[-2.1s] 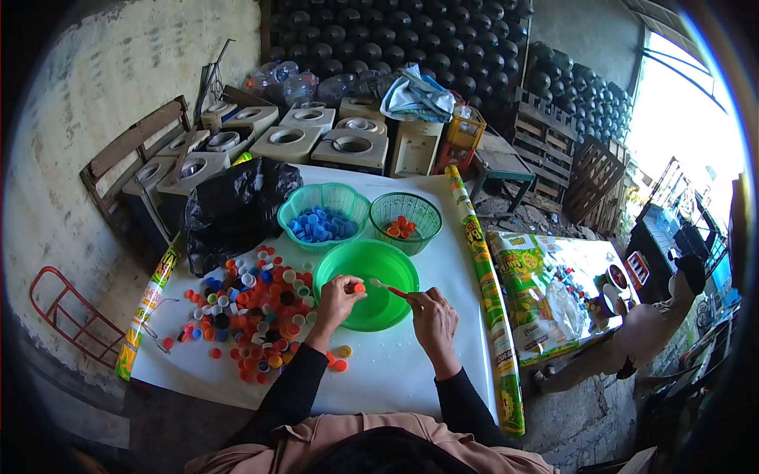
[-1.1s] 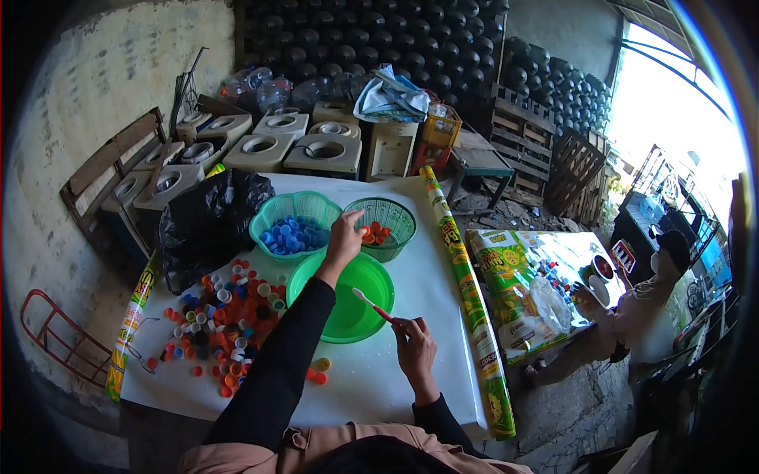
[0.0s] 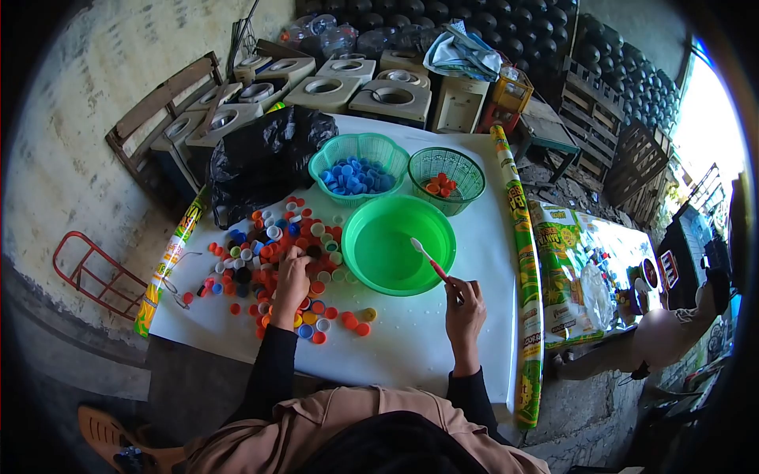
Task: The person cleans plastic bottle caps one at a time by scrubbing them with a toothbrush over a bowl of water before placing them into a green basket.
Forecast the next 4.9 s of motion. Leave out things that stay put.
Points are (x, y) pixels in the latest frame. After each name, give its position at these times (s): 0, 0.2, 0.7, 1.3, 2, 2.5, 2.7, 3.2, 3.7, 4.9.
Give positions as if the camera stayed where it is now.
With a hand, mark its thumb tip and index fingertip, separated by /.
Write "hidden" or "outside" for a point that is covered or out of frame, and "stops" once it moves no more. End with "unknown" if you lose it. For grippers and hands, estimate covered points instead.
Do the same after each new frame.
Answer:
red and white toothbrush: (435, 265) (433, 265) (421, 259) (424, 259) (422, 259) (427, 260) (428, 261) (424, 258) (423, 256) (423, 252)
orange bottle cap: hidden hidden (388, 238) (381, 239) (376, 264) (382, 255) (384, 252) (391, 242) (392, 244) (387, 238)
left hand: (301, 270)/(311, 258) (308, 267)/(310, 255) (382, 232)/(390, 231) (393, 245)/(394, 234) (388, 244)/(388, 235) (367, 256)/(371, 258) (360, 254)/(362, 255) (391, 235)/(395, 235) (387, 233)/(392, 234) (390, 242)/(387, 233)
right hand: (449, 284)/(451, 281) (449, 286)/(450, 281) (436, 267)/(433, 264) (441, 273)/(437, 268) (439, 270)/(439, 270) (443, 272)/(443, 269) (444, 273)/(443, 268) (441, 277)/(438, 272) (440, 273)/(438, 269) (443, 268)/(440, 263)

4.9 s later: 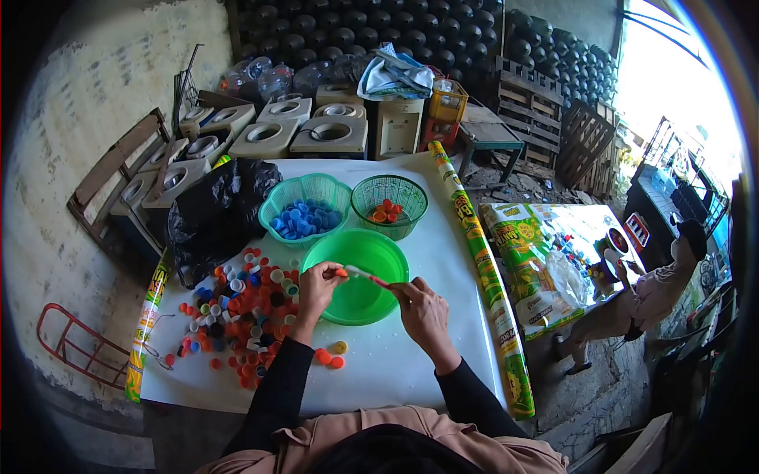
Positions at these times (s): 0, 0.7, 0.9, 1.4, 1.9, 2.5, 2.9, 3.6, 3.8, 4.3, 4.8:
red and white toothbrush: (375, 280) (393, 293) (394, 292) (390, 292) (392, 295) (374, 285) (363, 287) (371, 286) (366, 288) (381, 287) (369, 285)
left hand: (345, 276)/(340, 268) (374, 211)/(374, 192) (341, 231)/(340, 216) (283, 313)/(278, 307) (291, 305)/(285, 300) (335, 268)/(337, 275) (332, 264)/(336, 266) (334, 267)/(337, 260) (338, 268)/(343, 261) (334, 266)/(341, 265) (338, 267)/(343, 269)
right hand: (396, 291)/(393, 287) (412, 307)/(411, 303) (413, 310)/(412, 304) (409, 309)/(409, 303) (409, 313)/(410, 305) (394, 289)/(387, 284) (386, 300)/(384, 294) (391, 298)/(389, 292) (386, 300)/(384, 294) (391, 290)/(385, 285) (387, 298)/(383, 292)

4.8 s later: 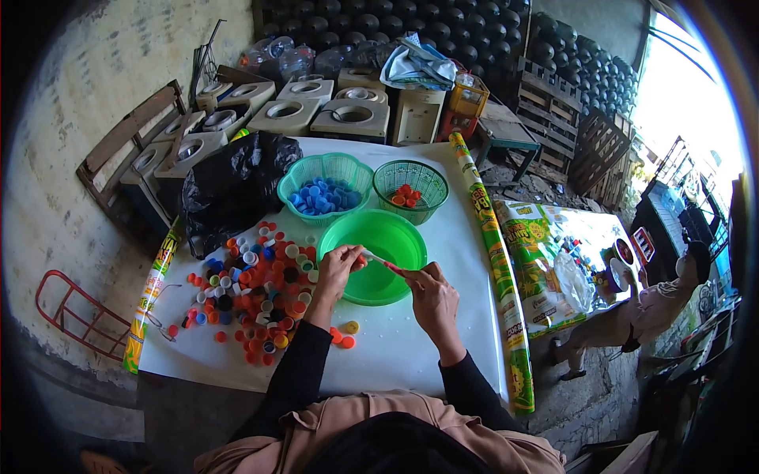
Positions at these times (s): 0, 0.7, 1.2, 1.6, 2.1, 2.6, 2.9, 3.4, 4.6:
red and white toothbrush: (389, 265) (396, 261) (402, 263) (398, 261) (393, 263) (404, 264) stops
orange bottle cap: (359, 257) (362, 255) (362, 257) (362, 257) (361, 255) (381, 228) hidden hidden hidden
left hand: (357, 246)/(362, 248) (365, 259)/(360, 247) (365, 260)/(360, 249) (364, 255)/(360, 248) (362, 256)/(359, 251) (385, 227)/(384, 219) (395, 192)/(395, 176) (294, 277)/(290, 270) (294, 293)/(298, 287)
right hand: (407, 280)/(403, 273) (416, 276)/(412, 270) (415, 272)/(409, 266) (416, 275)/(411, 269) (410, 277)/(408, 270) (421, 279)/(417, 273) stops

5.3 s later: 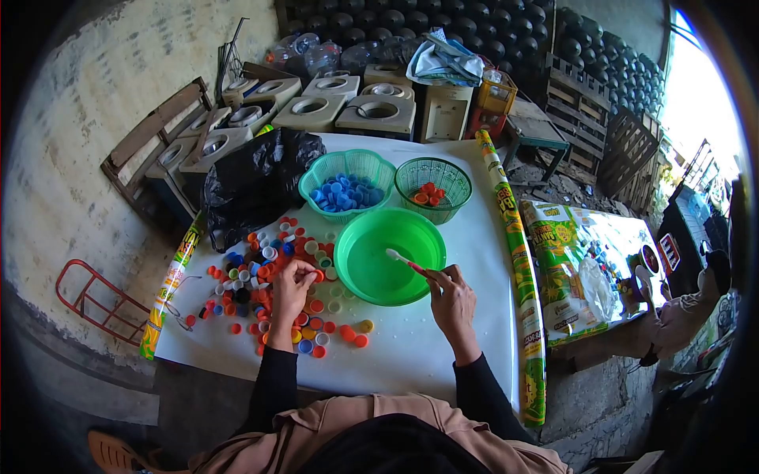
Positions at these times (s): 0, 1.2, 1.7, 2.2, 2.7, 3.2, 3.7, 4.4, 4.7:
orange bottle cap: (318, 275) (373, 250) (374, 251) (375, 252) (376, 253) (376, 253) (376, 256) (397, 226) hidden
left hand: (314, 273)/(313, 270) (379, 254)/(378, 243) (381, 257)/(377, 243) (379, 258)/(376, 243) (381, 258)/(376, 245) (381, 258)/(377, 243) (384, 261)/(377, 250) (400, 232)/(399, 217) (419, 190)/(415, 171)
right hand: (430, 280)/(429, 273) (421, 266)/(423, 261) (425, 275)/(413, 265) (418, 269)/(417, 264) (431, 267)/(425, 263) (425, 268)/(424, 264) (429, 271)/(427, 268) (440, 282)/(440, 280) (441, 287)/(441, 283)

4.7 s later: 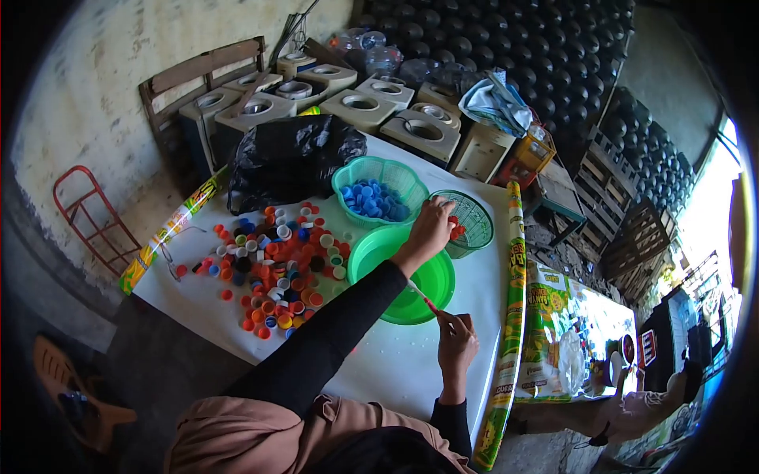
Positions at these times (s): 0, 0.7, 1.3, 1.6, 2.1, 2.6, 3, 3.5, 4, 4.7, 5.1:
red and white toothbrush: (429, 303) (430, 303) (422, 299) (423, 299) (428, 302) (419, 308) (432, 295) (429, 309) (434, 314) (423, 301) (417, 290)
orange bottle cap: hidden hidden (318, 244) (389, 270) (398, 280) (394, 287) (391, 279) (394, 271) hidden hidden hidden
left hand: (449, 223)/(452, 204) (319, 251)/(320, 249) (325, 247)/(321, 246) (382, 268)/(387, 265) (401, 286)/(402, 271) (400, 296)/(404, 280) (395, 289)/(396, 272) (395, 277)/(396, 267) (438, 219)/(440, 201) (317, 243)/(312, 237) (367, 262)/(372, 256)
right hand: (442, 318)/(443, 315) (442, 327)/(442, 316) (437, 314)/(434, 306) (436, 325)/(435, 317) (441, 326)/(438, 319) (441, 331)/(437, 325) (445, 312)/(441, 304) (446, 330)/(443, 322) (446, 334)/(446, 327) (440, 313)/(431, 303) (431, 316)/(429, 307)

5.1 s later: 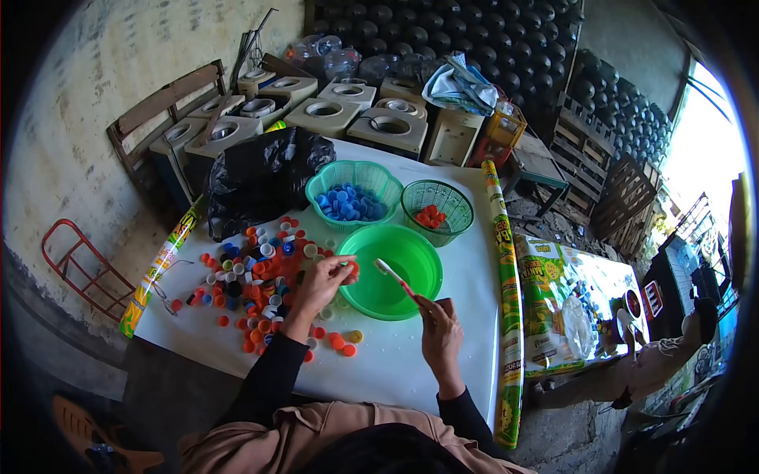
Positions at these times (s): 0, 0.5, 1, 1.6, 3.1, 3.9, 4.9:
red and white toothbrush: (403, 284) (420, 287) (408, 286) (414, 279) (416, 291) (409, 289) (415, 287)
orange bottle cap: (352, 269) (378, 268) (381, 268) (376, 267) hidden hidden hidden
left hand: (350, 265)/(355, 258) (380, 272)/(382, 263) (379, 255)/(385, 259) (381, 274)/(377, 262) (292, 264)/(297, 254) (310, 275)/(308, 267) (380, 278)/(376, 264)

